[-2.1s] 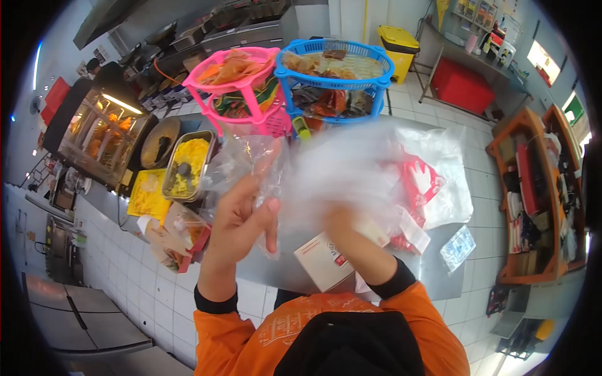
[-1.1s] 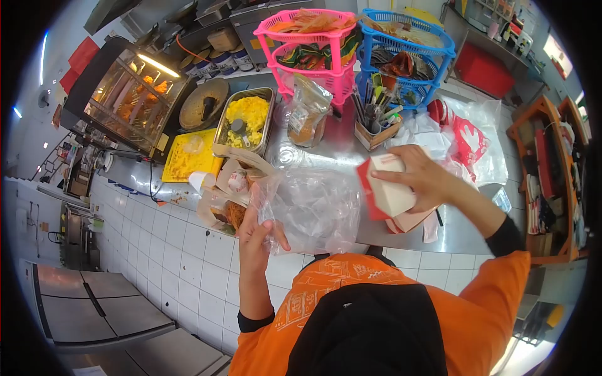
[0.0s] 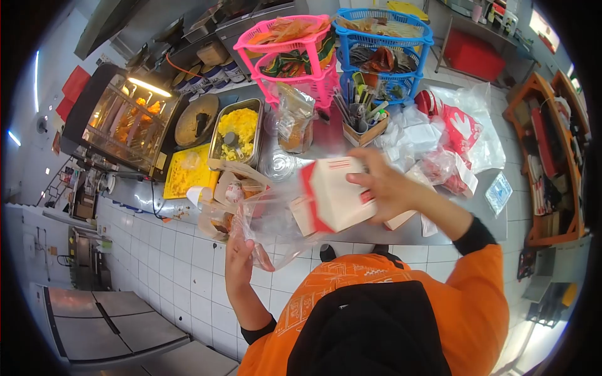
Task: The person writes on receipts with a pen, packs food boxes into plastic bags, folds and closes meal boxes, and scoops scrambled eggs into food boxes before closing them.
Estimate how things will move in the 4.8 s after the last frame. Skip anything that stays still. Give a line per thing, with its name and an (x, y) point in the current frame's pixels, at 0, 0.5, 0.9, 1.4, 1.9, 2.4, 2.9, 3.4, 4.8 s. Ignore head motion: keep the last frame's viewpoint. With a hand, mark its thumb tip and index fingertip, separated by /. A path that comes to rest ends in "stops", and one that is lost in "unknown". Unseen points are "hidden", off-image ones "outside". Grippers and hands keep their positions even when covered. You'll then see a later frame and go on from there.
clear plastic carrier bag: (275, 224) (280, 217) (296, 211) (265, 223) (292, 196) (335, 203) (345, 199) (337, 183) (335, 206)
red and cream meal box: (339, 194) (315, 212) (317, 207) hidden hidden hidden (353, 182) (345, 192) (352, 222)
red and cream meal box: (404, 209) (404, 209) (397, 195) (290, 206) (330, 166) (362, 185) (353, 189) (351, 186) (352, 213)
left hand: (249, 240)/(243, 209) (229, 235)/(223, 210) (251, 224)/(228, 189) (190, 238)/(218, 201) (210, 229)/(222, 178) (280, 242)/(286, 188) (269, 269)/(289, 242) (322, 211)/(323, 194) (326, 224)/(317, 202)
right hand: (361, 218)/(343, 179) (339, 227)/(319, 206) (406, 216)/(374, 201) (307, 242)/(261, 214) (391, 192)/(402, 179) (394, 224)/(412, 215) (421, 251)/(424, 239) (373, 184)/(363, 177) (358, 206)/(352, 203)

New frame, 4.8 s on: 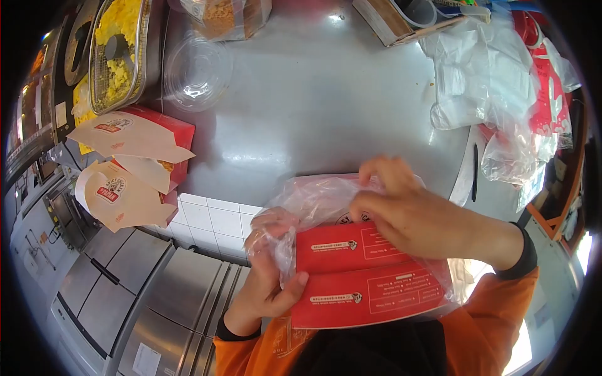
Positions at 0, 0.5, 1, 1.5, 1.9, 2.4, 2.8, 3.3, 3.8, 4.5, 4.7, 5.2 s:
clear plastic carrier bag: (325, 221) (319, 226) (326, 229) (345, 247) (341, 262) (334, 226) (340, 234) (337, 364) (381, 332) (359, 327) (376, 321) (357, 331)
red and cream meal box: (356, 246) (357, 255) (354, 266) (357, 235) (352, 234) (369, 215) (374, 223) hidden hidden hidden hidden hidden
red and cream meal box: (365, 296) (365, 300) (364, 302) (363, 292) (371, 312) (365, 299) (361, 309) (363, 367) (380, 338) (372, 330) (373, 327) (370, 333)
left hand: (304, 269)/(282, 220) (299, 292)/(277, 251) (307, 314)/(305, 273) (259, 300)/(203, 285) (285, 319)/(263, 328) (296, 292)/(280, 274) (294, 300)/(259, 273) outside (353, 337)/(357, 341) (333, 323)/(331, 325) (334, 305)/(348, 305) (367, 323)/(357, 316)
right hand: (375, 222)/(363, 212) (361, 210)/(349, 199) (357, 208)/(345, 203) (445, 270)/(442, 252) (391, 211)/(394, 206) (406, 186)/(405, 179) (402, 184)/(400, 181) (496, 256)/(533, 191) (407, 334)/(420, 333) (386, 320)/(400, 320) (380, 345)/(402, 328) (369, 344)/(365, 346)

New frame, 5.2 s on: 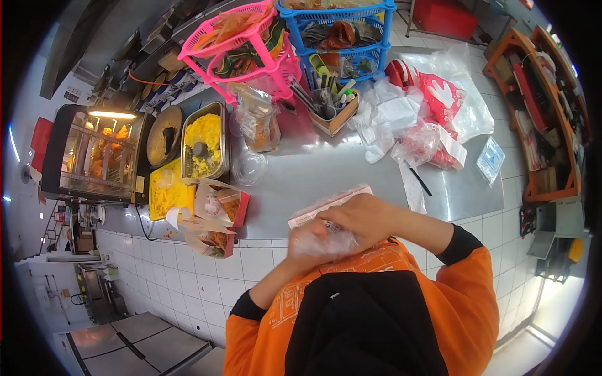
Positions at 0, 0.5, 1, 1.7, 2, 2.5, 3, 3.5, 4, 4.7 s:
clear plastic carrier bag: (329, 235) (334, 232) (336, 225) (315, 188) (349, 159) (272, 233) (315, 199) (318, 198) (320, 202) (320, 203)
red and cream meal box: hidden hidden hidden (368, 198) (416, 204) (314, 237) hidden hidden hidden hidden
red and cream meal box: hidden hidden hidden (357, 196) (368, 171) (310, 237) hidden hidden hidden hidden
red and cream meal box: (329, 221) (338, 217) (340, 210) (329, 180) (270, 148) (269, 235) (309, 198) (313, 196) (312, 200) (313, 202)
left hand: (343, 246)/(334, 240) (339, 250)/(322, 203) (352, 218)/(349, 183) (285, 157)/(263, 147) (202, 50)/(209, 69) (249, 226)/(247, 206) (314, 194)/(312, 185) (317, 203)/(321, 187) (315, 204)/(324, 190) (309, 202)/(321, 197)
right hand: (341, 244)/(323, 218) (339, 237)/(335, 230) (317, 226)/(311, 217) (366, 228)/(360, 243) (404, 161)/(418, 136) (360, 127)/(349, 128) (332, 97)/(333, 95) (332, 101)/(335, 100) (334, 101)/(337, 101) (336, 105)/(334, 110)

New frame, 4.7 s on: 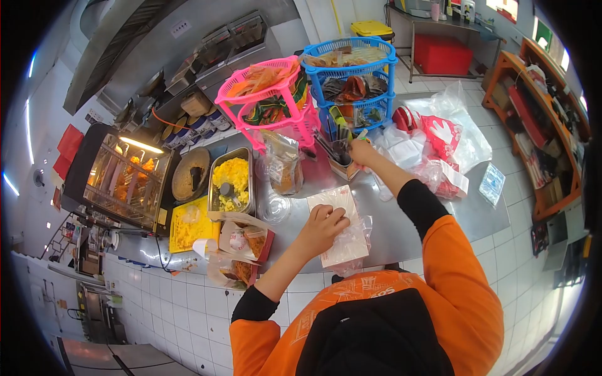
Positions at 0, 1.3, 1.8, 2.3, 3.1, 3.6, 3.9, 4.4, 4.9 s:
thin white cable tie: hidden hidden (366, 195) (359, 196) (343, 212) (347, 217) stops
left hand: (334, 230)/(345, 224) (333, 231)/(344, 223) (331, 232)/(342, 224) (334, 232)/(344, 222) (333, 232)/(343, 219) (337, 222)/(339, 215) (341, 219)/(340, 211) (337, 214)/(339, 207) (339, 222)/(339, 212)
right hand: (352, 150)/(351, 155) (350, 144)/(353, 142) (380, 197)/(376, 189) (365, 192)/(362, 190) (353, 218)/(347, 215) (356, 220)/(357, 211) (336, 237)/(333, 226) (332, 224)/(333, 222) (348, 228)/(352, 222)

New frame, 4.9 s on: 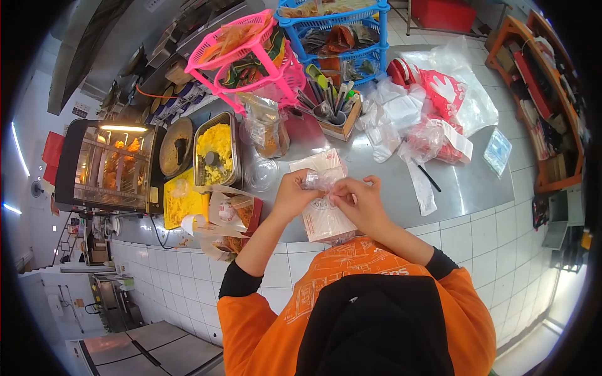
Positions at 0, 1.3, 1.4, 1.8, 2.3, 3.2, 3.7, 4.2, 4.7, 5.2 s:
long white paper receipt: (422, 190) (422, 190) (422, 190) (422, 190) (422, 190) (422, 190) (422, 190) (423, 182) (421, 162) (444, 143)
right hand: (335, 200)/(338, 193) (333, 200)/(342, 183) (334, 200)/(341, 184) (338, 192)/(336, 172) (344, 195)/(336, 186) (345, 193)/(340, 189) (347, 217)/(351, 213) (420, 208)/(426, 205) (441, 160)/(445, 144) (375, 148)/(370, 134)

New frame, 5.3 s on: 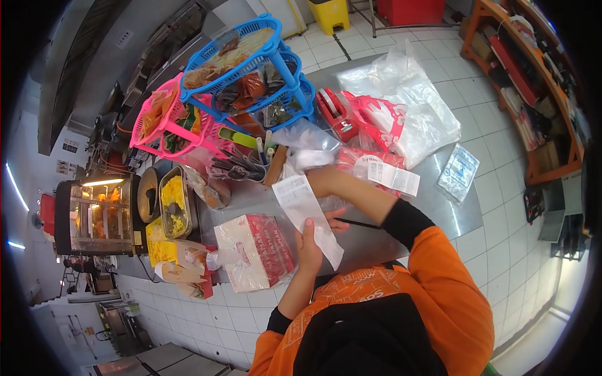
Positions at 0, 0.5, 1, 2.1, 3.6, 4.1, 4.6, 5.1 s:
clear plastic carrier bag: (252, 252) (252, 252) (252, 252) (252, 252) (260, 228) (278, 206) stops
red and cream meal box: (244, 254) (244, 254) (244, 254) (244, 254) (255, 229) (274, 202) stops
long white paper receipt: (308, 218) (315, 146) (350, 166) (354, 160) (264, 266) (286, 217) stops
black pen: (357, 224) (357, 224) (357, 224) (357, 224) (357, 224) (328, 265) (311, 260) (233, 259)
bagged red food packet with receipt: (374, 172) (376, 201) (395, 222) stops
curled white paper receipt: (159, 271) (159, 271) (159, 271) (159, 271) (159, 271) (160, 271) (162, 267) (135, 276)
left hand: (311, 218)/(325, 206) (318, 164)/(326, 156) (358, 167)/(364, 167) (353, 138)/(362, 142) (250, 261)/(245, 248) (178, 281)/(162, 282) (162, 278)/(157, 273) (132, 276)/(129, 274)
right hand: (307, 195)/(301, 182) (374, 209)/(374, 179) (346, 124)/(348, 122) (382, 178)/(386, 179) (291, 236)/(293, 232) (341, 266)/(335, 249) (314, 267)/(316, 264) (240, 258)/(231, 254)

